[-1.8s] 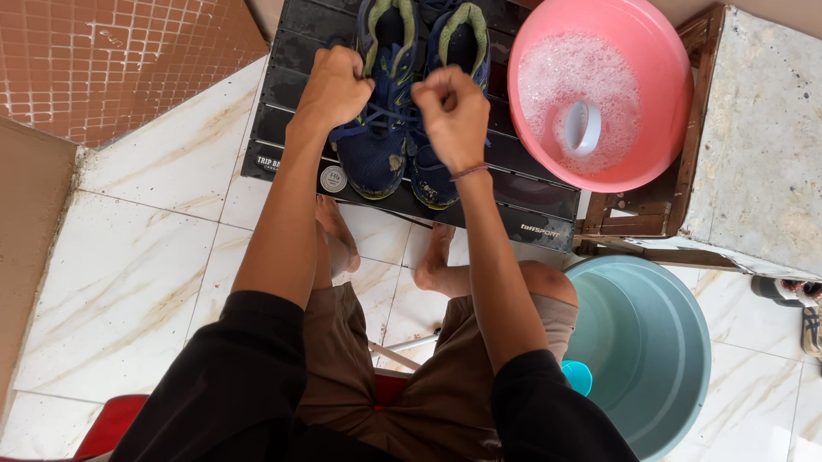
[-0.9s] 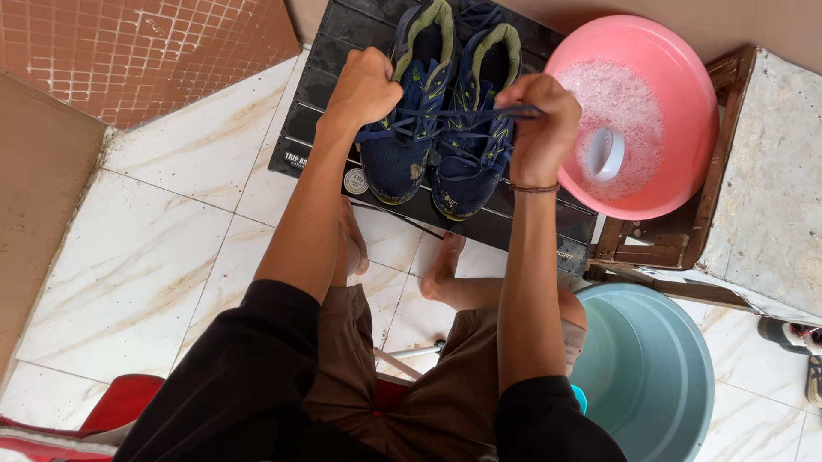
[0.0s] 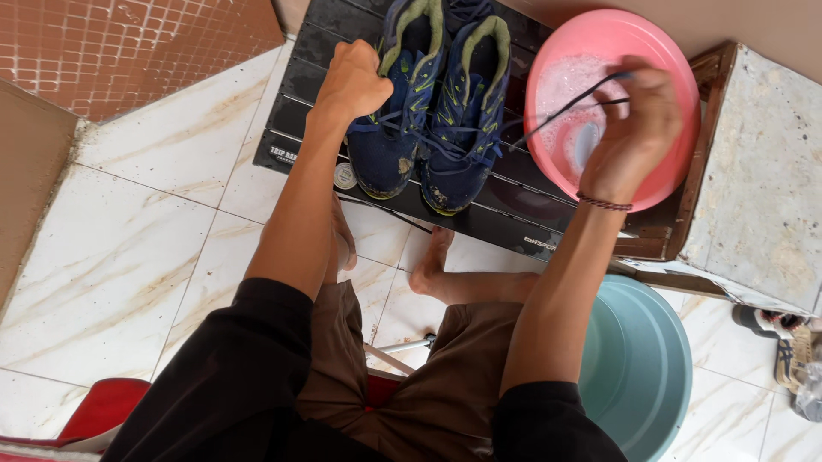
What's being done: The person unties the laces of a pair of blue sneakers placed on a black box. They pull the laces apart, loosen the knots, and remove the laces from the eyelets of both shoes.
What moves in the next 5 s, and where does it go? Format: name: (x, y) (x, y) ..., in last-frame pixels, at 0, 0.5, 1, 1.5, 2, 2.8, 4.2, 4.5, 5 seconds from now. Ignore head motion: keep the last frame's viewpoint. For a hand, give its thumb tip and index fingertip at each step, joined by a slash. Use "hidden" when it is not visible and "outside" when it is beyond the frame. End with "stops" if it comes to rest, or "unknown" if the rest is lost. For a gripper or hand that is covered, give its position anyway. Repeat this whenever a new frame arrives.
navy shoelace: (539, 126) (407, 120) (404, 119) (402, 108) (402, 106) (409, 104) (365, 114) (388, 131) (387, 130)
left hand: (377, 86)/(365, 73) (392, 122)/(392, 111) (379, 111)/(395, 126) (377, 101)/(401, 94) (380, 101)/(395, 86) (378, 95)/(390, 81) (295, 25)/(312, 2) (396, 69)/(380, 72) (378, 93)/(363, 93)
right hand: (617, 86)/(610, 86) (407, 126)/(417, 114) (412, 124)/(431, 117) (417, 126)/(429, 124) (420, 124)/(434, 122) (429, 130)/(443, 121) (430, 133)/(440, 133) (404, 127)/(401, 116) (403, 130)/(402, 128)

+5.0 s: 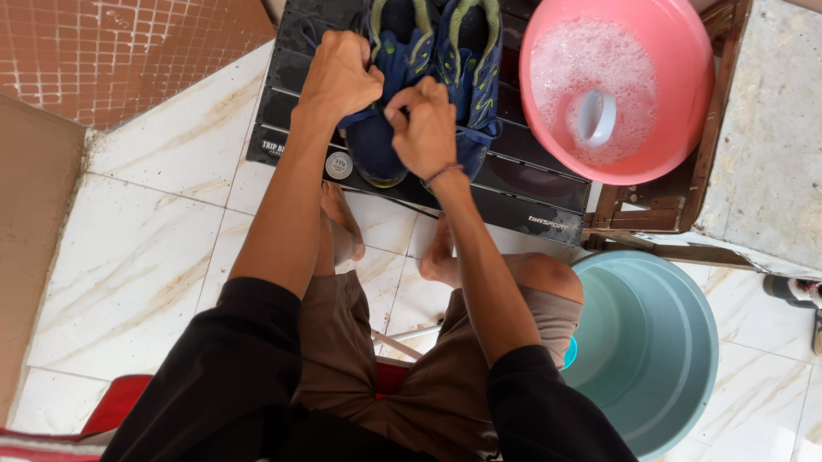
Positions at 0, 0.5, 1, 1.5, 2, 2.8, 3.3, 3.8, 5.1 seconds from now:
navy sneaker with green lining: (387, 87) (390, 87) (390, 84) (385, 84) (384, 81) (389, 85) (391, 84) (391, 79) (369, 77)
navy shoelace: (379, 113) (386, 114) (396, 106) (383, 103) (429, 84) (426, 79) (415, 93) (407, 101) (407, 92)
left hand: (367, 74)/(350, 76) (361, 74)/(348, 84) (357, 68)/(344, 74) (363, 68)/(352, 77) (345, 66)/(328, 61) (362, 66)/(349, 65) (365, 61)/(356, 76) (365, 63)/(350, 64) (359, 67)/(373, 80)
right hand: (395, 111)/(393, 110) (391, 118)/(403, 116) (404, 101)/(409, 97) (387, 104)/(392, 94) (499, 68)/(497, 63) (486, 62)/(478, 67) (455, 97)/(450, 53) (410, 94)/(413, 104) (369, 107)/(394, 130)

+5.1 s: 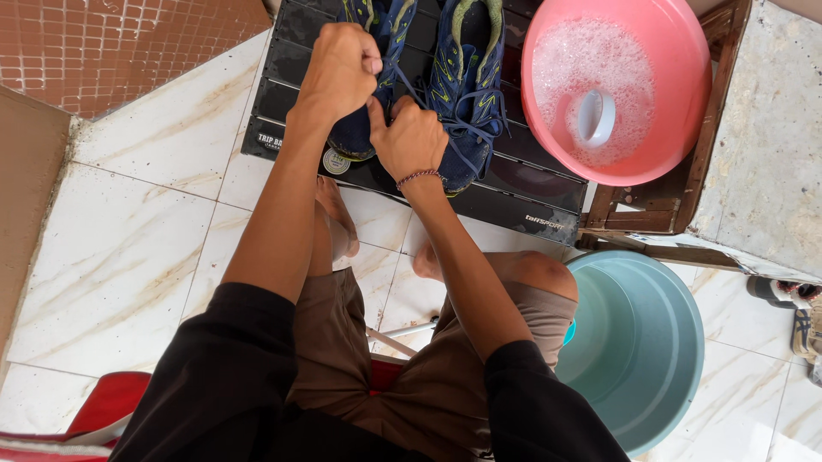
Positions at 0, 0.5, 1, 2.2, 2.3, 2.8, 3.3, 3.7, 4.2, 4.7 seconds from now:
navy sneaker with green lining: (370, 71) (360, 62) (378, 67) (383, 62) (385, 61) (379, 58) (378, 60) (377, 63) (376, 53) (374, 45)
navy shoelace: (408, 87) (408, 77) (408, 62) (414, 73) (415, 61) (413, 89) (419, 94) (411, 96) (409, 97) (406, 76)
right hand: (369, 102)/(394, 125) (379, 102)/(401, 120) (386, 104)/(404, 116) (373, 97)/(400, 89) (378, 105)/(406, 92) (400, 89)/(398, 107) (380, 103)/(415, 74) stops

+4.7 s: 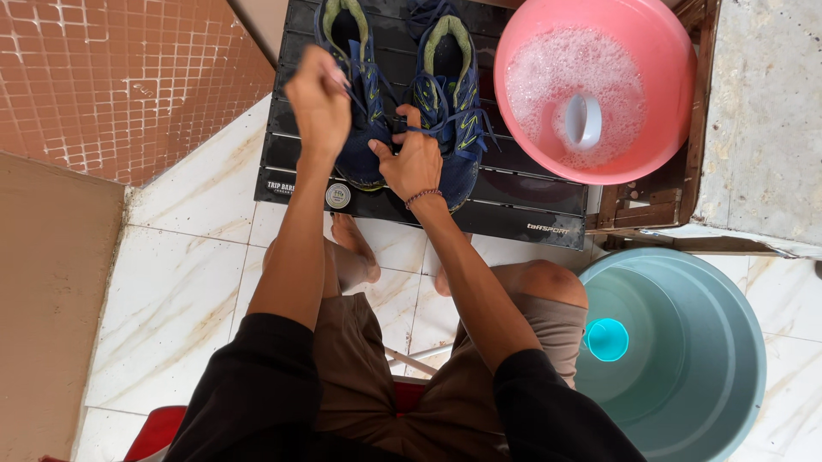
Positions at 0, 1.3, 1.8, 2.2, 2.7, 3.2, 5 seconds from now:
navy sneaker with green lining: (356, 92) (353, 97) (346, 93) (348, 100) (342, 105) (338, 89) (338, 89)
navy shoelace: (385, 115) (397, 122) (374, 112) (405, 99) (412, 131) (393, 114) hidden
left hand: (326, 74)/(334, 77) (350, 91)/(354, 106) (265, 52)/(296, 63) (366, 80)/(370, 86) (357, 106)/(380, 57) (433, 119)/(429, 118) unknown
right hand: (374, 144)/(397, 114) (369, 144)/(402, 122) (374, 143)/(399, 130) (402, 99)/(404, 96) (427, 108)/(435, 122) (397, 106)/(399, 106) (489, 81)/(488, 66)

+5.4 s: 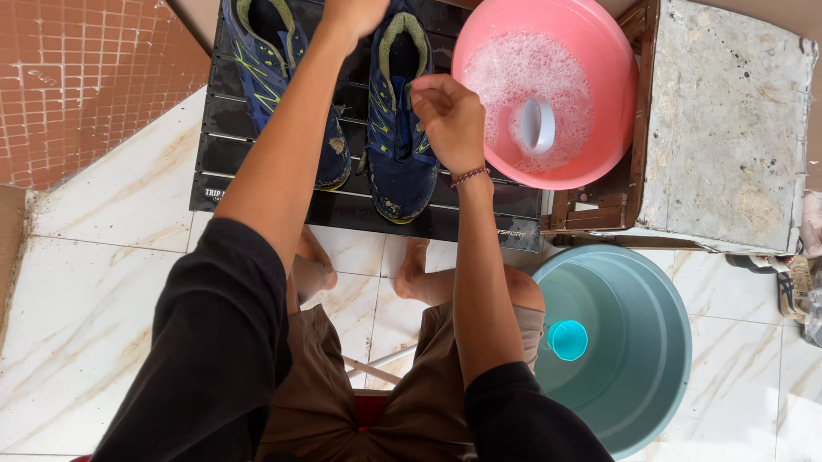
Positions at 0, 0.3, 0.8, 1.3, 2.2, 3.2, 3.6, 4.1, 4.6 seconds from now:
navy sneaker with green lining: (401, 118) (401, 118) (404, 131) (404, 128) (407, 129) (402, 126) (398, 125) (397, 124) (400, 140)
navy shoelace: (389, 10) (368, 10) stops
left hand: (386, 20)/outside (361, 56)/(369, 7) (362, 129)/(361, 106) (399, 112)/(384, 88) (392, 155)/(390, 143) (368, 193)/(388, 151) (361, 187)/(384, 144) (389, 116)/(383, 122) (377, 93)/(390, 81)
right hand: (414, 97)/(411, 89) (410, 113)/(411, 84) (407, 128)/(407, 96) (429, 107)/(429, 97) (439, 111)/(407, 87) (387, 110)/(392, 100) (393, 106)/(400, 97) (404, 103)/(407, 91) (390, 108)/(390, 102)

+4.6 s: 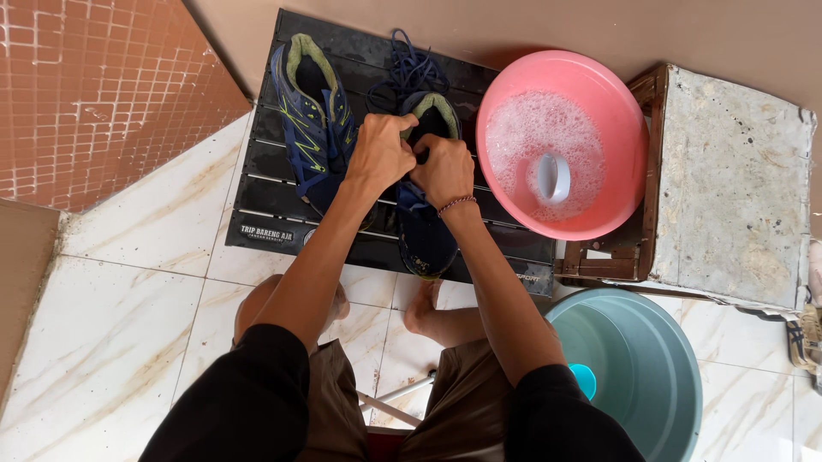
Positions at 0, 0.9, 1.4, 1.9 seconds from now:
dark gray perforated insole: (432, 128) (459, 129) (520, 110) (527, 118)
left hand: (405, 139)/(417, 128) (403, 138)/(411, 120) (393, 160)/(388, 157) (406, 151)/(408, 160)
right hand: (417, 154)/(417, 149) (453, 158)/(459, 159) (540, 134)/(538, 128) (557, 134)/(556, 129)

